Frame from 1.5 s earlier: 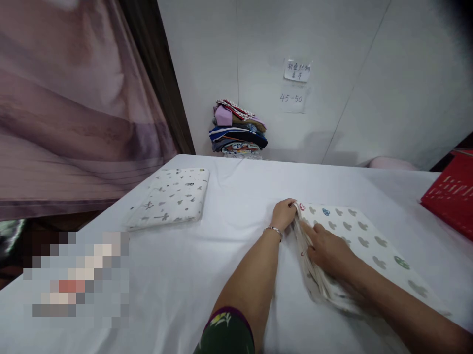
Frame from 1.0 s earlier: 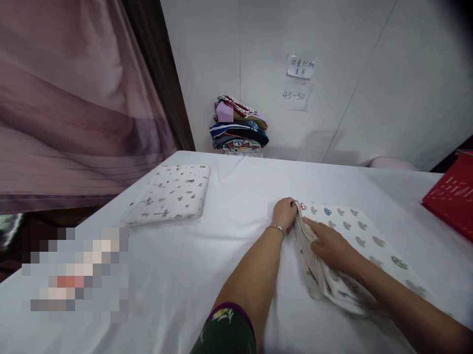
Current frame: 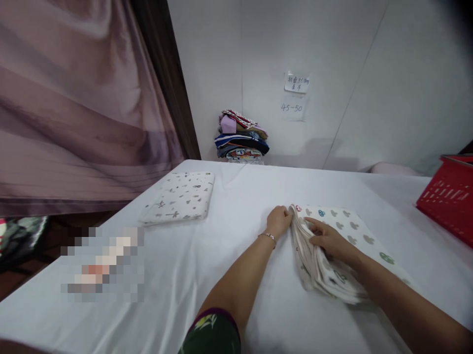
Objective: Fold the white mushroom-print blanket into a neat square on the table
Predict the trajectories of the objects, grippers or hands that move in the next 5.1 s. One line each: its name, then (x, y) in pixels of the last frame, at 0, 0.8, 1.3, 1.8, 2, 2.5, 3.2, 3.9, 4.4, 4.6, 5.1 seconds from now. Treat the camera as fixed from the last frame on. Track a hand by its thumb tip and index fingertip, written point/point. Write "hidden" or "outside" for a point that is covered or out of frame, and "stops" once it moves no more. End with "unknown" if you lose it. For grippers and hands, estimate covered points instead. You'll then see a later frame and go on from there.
white mushroom-print blanket: (343, 252) (341, 251) (345, 252) (345, 252) (345, 253) (347, 251) (342, 253) (340, 252) (345, 249) (335, 248) (322, 241)
left hand: (291, 216)/(291, 217) (301, 228)/(297, 231) (304, 240)/(303, 240) (300, 231)/(297, 237) (298, 217)/(296, 225) (297, 214)/(295, 224) (299, 215)/(293, 223) (294, 210)/(289, 214) (295, 209)/(287, 209) (300, 209)/(287, 210) (294, 206)/(281, 196)
right hand: (312, 239)/(304, 219) (311, 239)/(304, 218) (307, 235)/(300, 227) (308, 240)/(299, 233) (310, 243)/(298, 235) (323, 248)/(309, 238) (328, 222)/(324, 210) (301, 222)/(296, 210) (326, 313)/(308, 272) (361, 271)/(352, 242) (361, 259)/(359, 241)

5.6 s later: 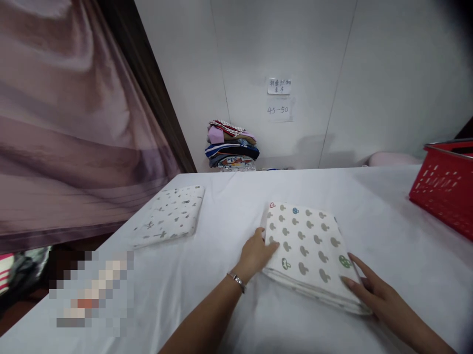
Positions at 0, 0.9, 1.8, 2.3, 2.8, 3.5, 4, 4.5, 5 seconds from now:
white mushroom-print blanket: (309, 252) (310, 253) (309, 252) (311, 255) (292, 245) (291, 242) (296, 243) stops
left hand: (276, 243)/(265, 230) (283, 234)/(277, 218) (286, 241)/(277, 223) (275, 243)/(264, 235) (264, 219)/(259, 210) (240, 237)/(242, 241) (256, 234)/(251, 241) (249, 234)/(247, 242) (247, 231)/(247, 240)
right hand: (347, 274)/(349, 255) (337, 260)/(332, 240) (278, 217)/(276, 206) (307, 213)/(310, 212) (317, 228)/(319, 223) (282, 276)/(276, 268) (275, 286)/(270, 279) (275, 283)/(264, 278) (267, 302)/(260, 290)

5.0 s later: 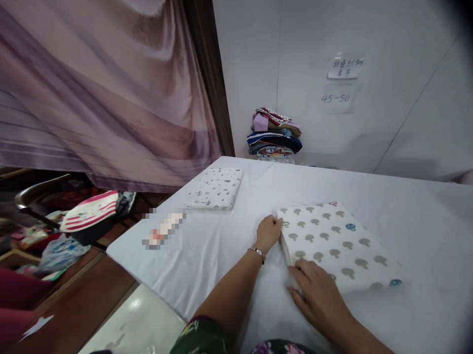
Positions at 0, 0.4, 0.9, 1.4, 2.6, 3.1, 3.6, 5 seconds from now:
white mushroom-print blanket: (334, 244) (333, 245) (324, 246) (332, 257) (329, 255) (330, 256) (329, 255) (331, 251)
left hand: (281, 219)/(279, 226) (285, 217)/(282, 205) (285, 216)/(275, 206) (292, 210)/(286, 203) (284, 235)/(283, 238) (284, 235)/(283, 237) (283, 235)/(283, 237) (284, 242)/(285, 238)
right hand: (294, 287)/(288, 274) (294, 288)/(285, 277) (354, 251)/(347, 233) (382, 275)/(388, 256) (290, 206)/(291, 207) (287, 206)/(288, 206) (284, 218)/(282, 208) (289, 234)/(287, 218)

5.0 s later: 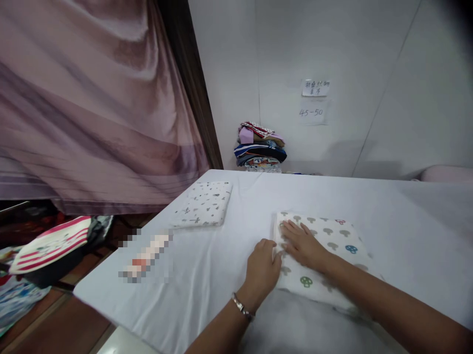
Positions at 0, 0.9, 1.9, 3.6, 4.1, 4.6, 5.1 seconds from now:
white mushroom-print blanket: (324, 257) (324, 261) (332, 261) (329, 267) (339, 273) (341, 272) (331, 268)
left hand: (278, 254)/(279, 249) (297, 238)/(288, 223) (302, 218)/(292, 208) (273, 225)/(273, 231) (291, 238)/(290, 245) (285, 224)/(285, 230) (285, 224)/(282, 230)
right hand: (283, 244)/(279, 228) (331, 235)/(330, 219) (365, 253)/(367, 231) (370, 264)/(376, 253) (320, 303)/(311, 271) (309, 315)/(297, 277) (363, 261)/(363, 245)

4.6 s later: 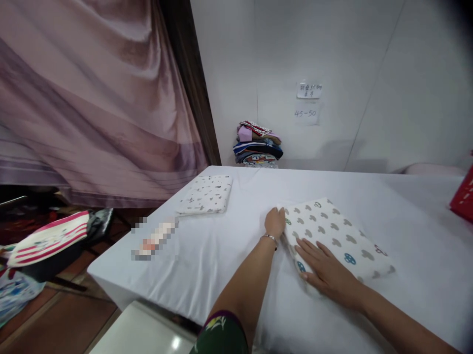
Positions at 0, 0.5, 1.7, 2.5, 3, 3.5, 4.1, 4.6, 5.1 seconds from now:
white mushroom-print blanket: (330, 242) (322, 243) (319, 247) (296, 237) (294, 235) (296, 232) (299, 234) (297, 238) (320, 261)
left hand: (282, 208)/(282, 214) (282, 208)/(280, 215) (293, 218)/(282, 206) (276, 210)/(270, 205) (279, 204)/(271, 208) (321, 232)/(317, 217) (289, 217)/(287, 210) (267, 216)/(261, 223) (282, 224)/(273, 231)
right hand: (303, 275)/(293, 247) (348, 234)/(349, 223) (332, 232)/(333, 220) (342, 245)/(345, 230) (351, 240)/(349, 231) (350, 240)/(348, 231) (360, 236)/(354, 231) (322, 214)/(321, 211) (355, 247)/(351, 244)

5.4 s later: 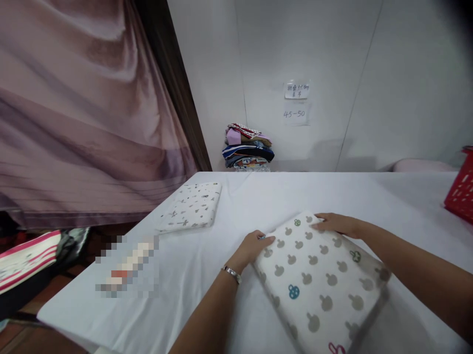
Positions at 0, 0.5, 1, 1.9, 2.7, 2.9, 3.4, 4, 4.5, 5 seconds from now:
white mushroom-print blanket: (319, 280) (320, 276) (307, 173) (297, 232) stops
left hand: (274, 237)/(267, 242) (274, 241)/(271, 233) (264, 178)/(264, 168) (322, 262)/(325, 250) (335, 266)/(338, 260) (339, 270)/(340, 262) (278, 231)/(273, 220) (278, 231)/(273, 221) (276, 230)/(273, 221) (275, 227)/(271, 219)
right hand: (314, 226)/(310, 219) (314, 219)/(303, 217) (343, 167)/(338, 136) (354, 262)/(350, 250) (358, 263)/(348, 251) (357, 262)/(345, 255) (345, 233)/(344, 240) (327, 232)/(333, 237) stops

